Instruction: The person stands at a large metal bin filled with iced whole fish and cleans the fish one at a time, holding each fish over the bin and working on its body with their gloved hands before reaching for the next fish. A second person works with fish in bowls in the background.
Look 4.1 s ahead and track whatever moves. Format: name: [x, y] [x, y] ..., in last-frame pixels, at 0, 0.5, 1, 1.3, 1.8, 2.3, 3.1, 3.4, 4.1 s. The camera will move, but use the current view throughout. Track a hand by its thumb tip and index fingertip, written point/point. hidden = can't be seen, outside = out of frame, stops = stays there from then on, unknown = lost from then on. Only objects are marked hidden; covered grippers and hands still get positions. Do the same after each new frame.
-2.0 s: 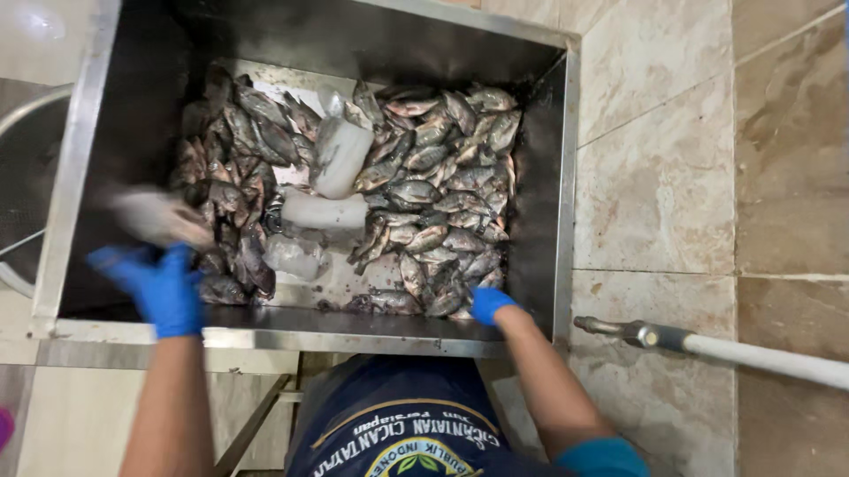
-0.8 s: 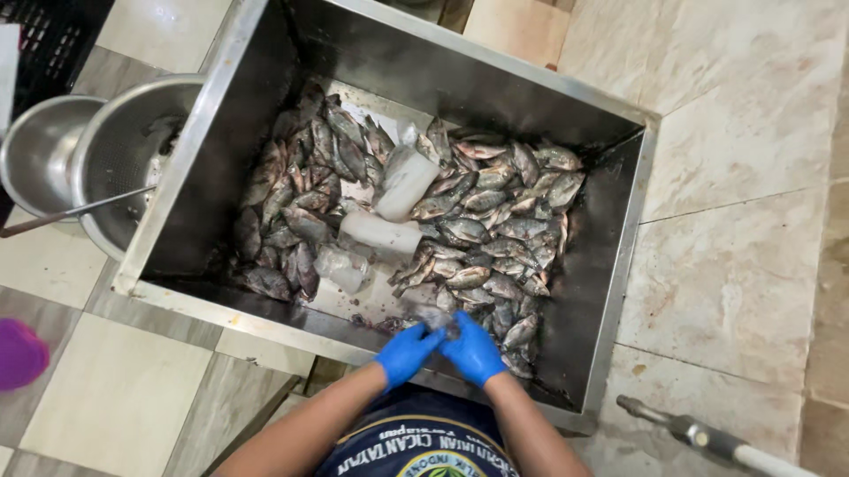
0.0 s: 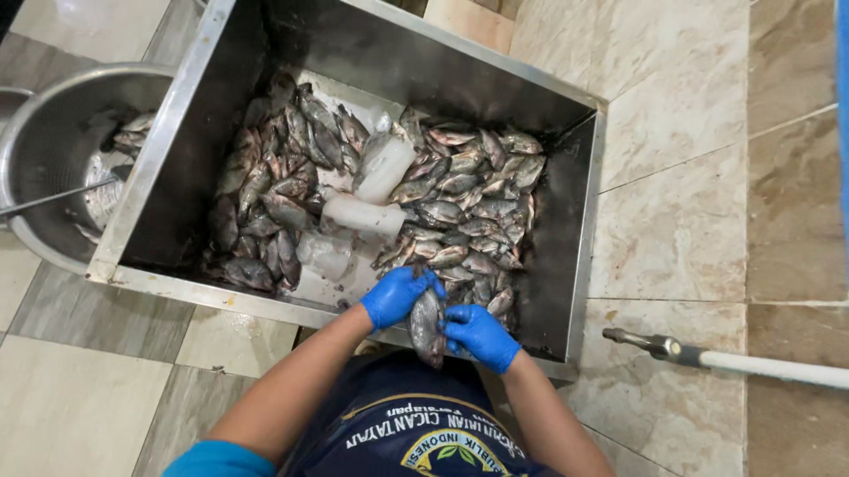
dark grey whole fish: [427, 325] [422, 282] [426, 296] [432, 295] [446, 269] [447, 266] [439, 287] [441, 295] [421, 273]
left hand: [432, 273]/[437, 281] [435, 306]/[431, 290] [430, 313]/[441, 291] [435, 317]/[449, 300] [443, 292]/[431, 265] [441, 297]/[445, 279] [434, 318]/[428, 298] [433, 327]/[425, 303] [413, 268]/[423, 272]
right hand: [441, 324]/[443, 331] [439, 316]/[437, 302] [432, 315]/[430, 302] [444, 311]/[436, 296] [450, 280]/[453, 270] [453, 284]/[447, 275] [443, 301]/[439, 304] [435, 308]/[442, 310] [424, 292]/[428, 269]

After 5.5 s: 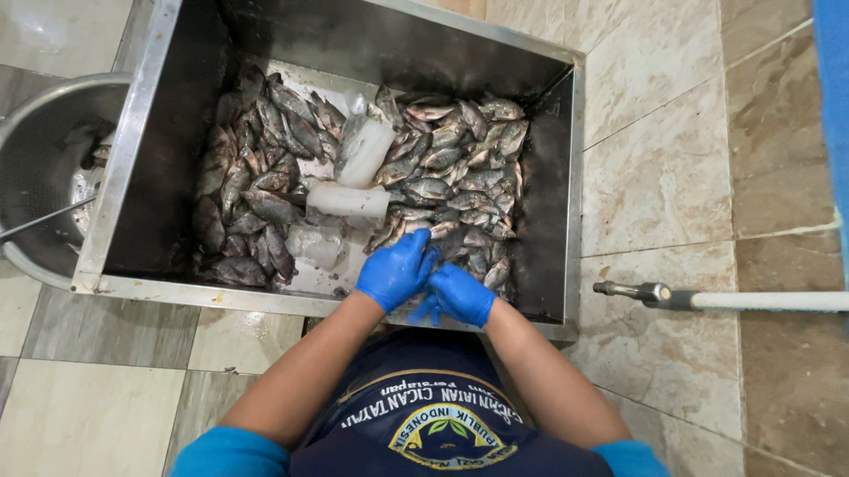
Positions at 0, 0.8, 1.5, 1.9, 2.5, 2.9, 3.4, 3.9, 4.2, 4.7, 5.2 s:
dark grey whole fish: [443, 252] [449, 278] [440, 269] [421, 262] [415, 277] [257, 237] hidden hidden hidden hidden hidden
grey whole fish with pale belly: hidden hidden hidden hidden hidden hidden hidden [402, 245] [400, 246] [395, 263] [408, 279]
left hand: [433, 255]/[424, 241] [430, 317]/[430, 266] [412, 297]/[424, 256] [406, 279]/[414, 249] [412, 286]/[422, 280] [281, 238]/[269, 244] [251, 305]/[251, 291] [414, 261]/[424, 269] [408, 265]/[416, 262] [411, 271]/[419, 275] [407, 280]/[428, 283]
right hand: [417, 274]/[400, 283] [425, 307]/[444, 323] [439, 292]/[451, 307] [477, 251]/[478, 251] [416, 273]/[421, 279] [463, 266]/[469, 252] [475, 277]/[477, 277] [427, 247]/[422, 243] [409, 283]/[413, 279] [401, 291]/[409, 277] [417, 273]/[409, 268]

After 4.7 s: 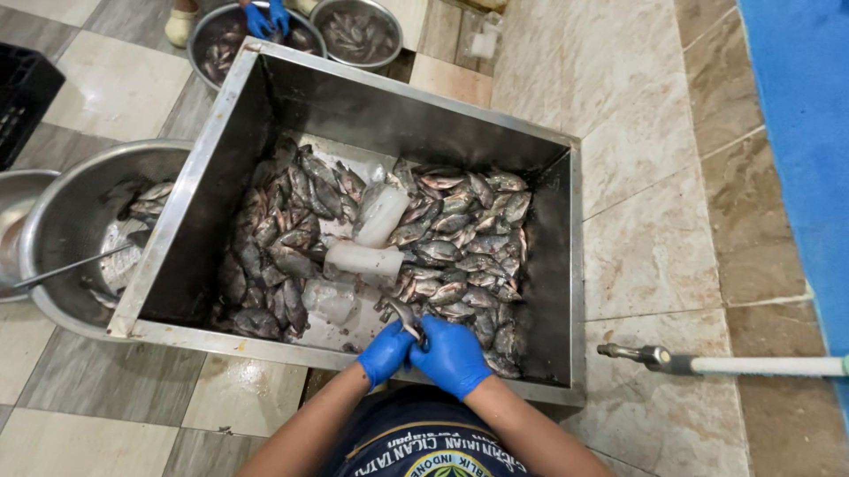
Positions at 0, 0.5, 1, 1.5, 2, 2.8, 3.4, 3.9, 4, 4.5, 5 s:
grey whole fish with pale belly: [407, 319] [418, 335] [423, 302] [426, 310] [415, 298] [423, 302] [442, 311] [439, 328] [443, 328] [439, 329] [425, 313]
left hand: [421, 328]/[429, 333] [418, 337]/[437, 340] [428, 322]/[435, 312] [432, 334]/[436, 329] [410, 296]/[426, 309] [415, 304]/[420, 307] [433, 326]/[425, 320] [432, 363]/[425, 318] [429, 371]/[425, 325] [423, 349]/[421, 321] [418, 347]/[425, 312]
right hand: [413, 346]/[420, 333] [428, 330]/[420, 325] [431, 309]/[436, 310] [433, 321]/[439, 319] [425, 323]/[425, 300] [419, 340]/[411, 335] [429, 340]/[415, 343] [435, 342]/[436, 366] [435, 349]/[439, 373] [437, 355]/[444, 377] [435, 342]/[440, 321]

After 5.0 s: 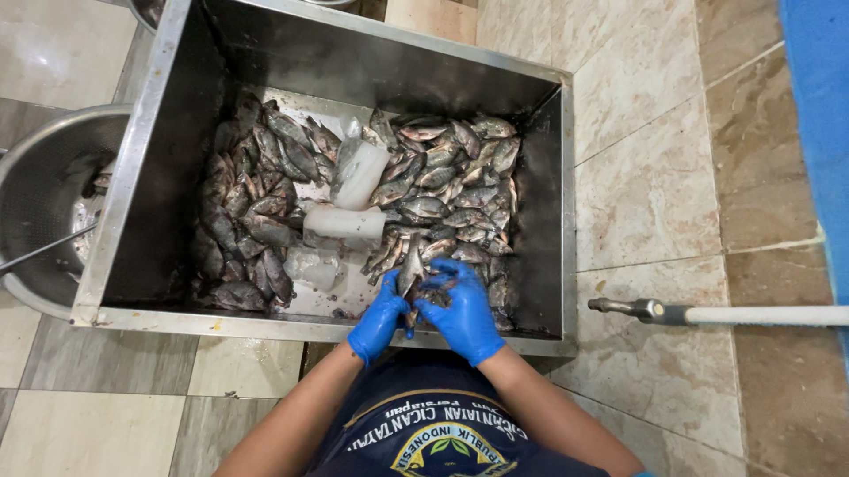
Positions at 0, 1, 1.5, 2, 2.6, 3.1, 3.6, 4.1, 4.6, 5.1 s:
grey whole fish with pale belly: [411, 273] [430, 270] [449, 283] [431, 287] [419, 278] [427, 268] [434, 277] [420, 302] [425, 291] [399, 310]
left hand: [407, 308]/[413, 272] [428, 314]/[412, 262] [432, 327]/[429, 271] [426, 307]/[414, 312] [412, 300]/[415, 295] [417, 310]/[405, 305] [423, 317]/[416, 301] [421, 317]/[423, 310] [422, 318]/[416, 303] [389, 319]/[384, 310]
right hand: [423, 303]/[426, 281] [424, 301]/[417, 294] [432, 314]/[430, 326] [433, 305]/[427, 306] [429, 300]/[426, 290] [422, 299]/[423, 294] [427, 302]/[419, 300] [427, 319]/[416, 310] [427, 322]/[418, 317] [466, 284]/[459, 290]

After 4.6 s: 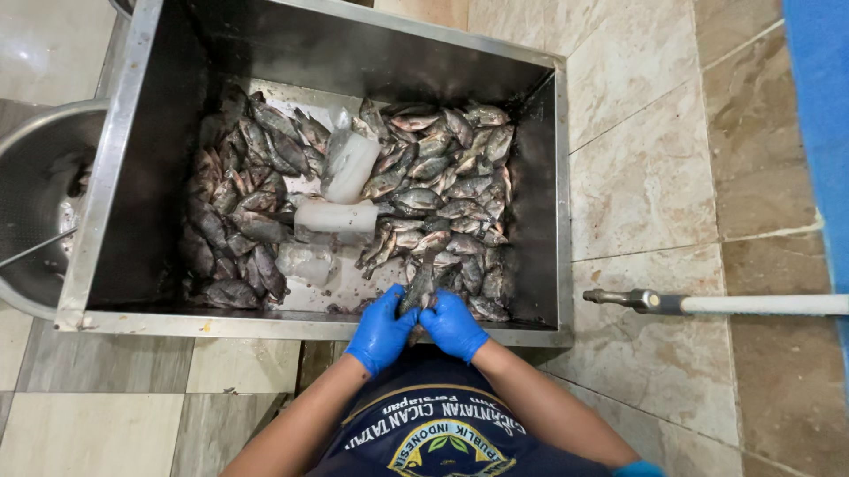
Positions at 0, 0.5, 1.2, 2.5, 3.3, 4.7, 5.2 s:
grey whole fish with pale belly: [421, 284] [394, 303] [217, 201] stops
silvery grey whole fish: hidden hidden hidden [414, 284] [398, 266] [412, 266] [420, 247]
left hand: [418, 311]/[411, 296] [384, 313]/[379, 304] [273, 330]/[272, 330] [430, 307]/[433, 299] [417, 281]/[424, 278] [417, 292]/[433, 270] [424, 278]/[432, 268]
right hand: [422, 314]/[413, 310] [462, 275]/[454, 281] [451, 287]/[467, 276] [420, 316]/[413, 295] [418, 289]/[412, 275] [419, 288]/[415, 279] [427, 257]/[430, 249]

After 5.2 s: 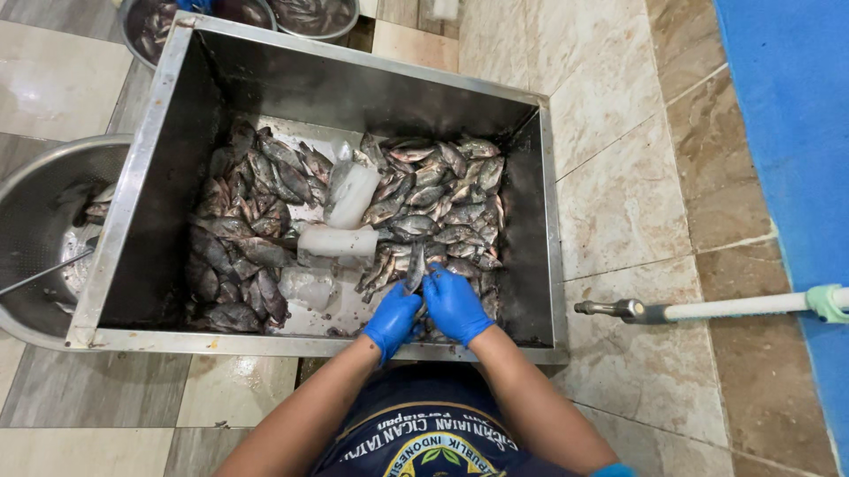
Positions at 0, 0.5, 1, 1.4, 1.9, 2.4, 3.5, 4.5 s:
silvery grey whole fish: [417, 270] [414, 282] [417, 273] [400, 253] [410, 255] [417, 260] [436, 291] [414, 290]
left hand: [421, 300]/[428, 291] [420, 316]/[411, 294] [415, 301]/[412, 290] [394, 266]/[403, 263] [400, 263]/[402, 255] [411, 267]/[409, 245] [420, 303]/[420, 275] [406, 292]/[392, 274]
right hand: [424, 279]/[426, 272] [419, 296]/[428, 299] [418, 296]/[417, 287] [408, 285]/[416, 251] [406, 297]/[396, 289] [409, 294]/[400, 289] [414, 324]/[404, 325] [404, 322]/[407, 327]

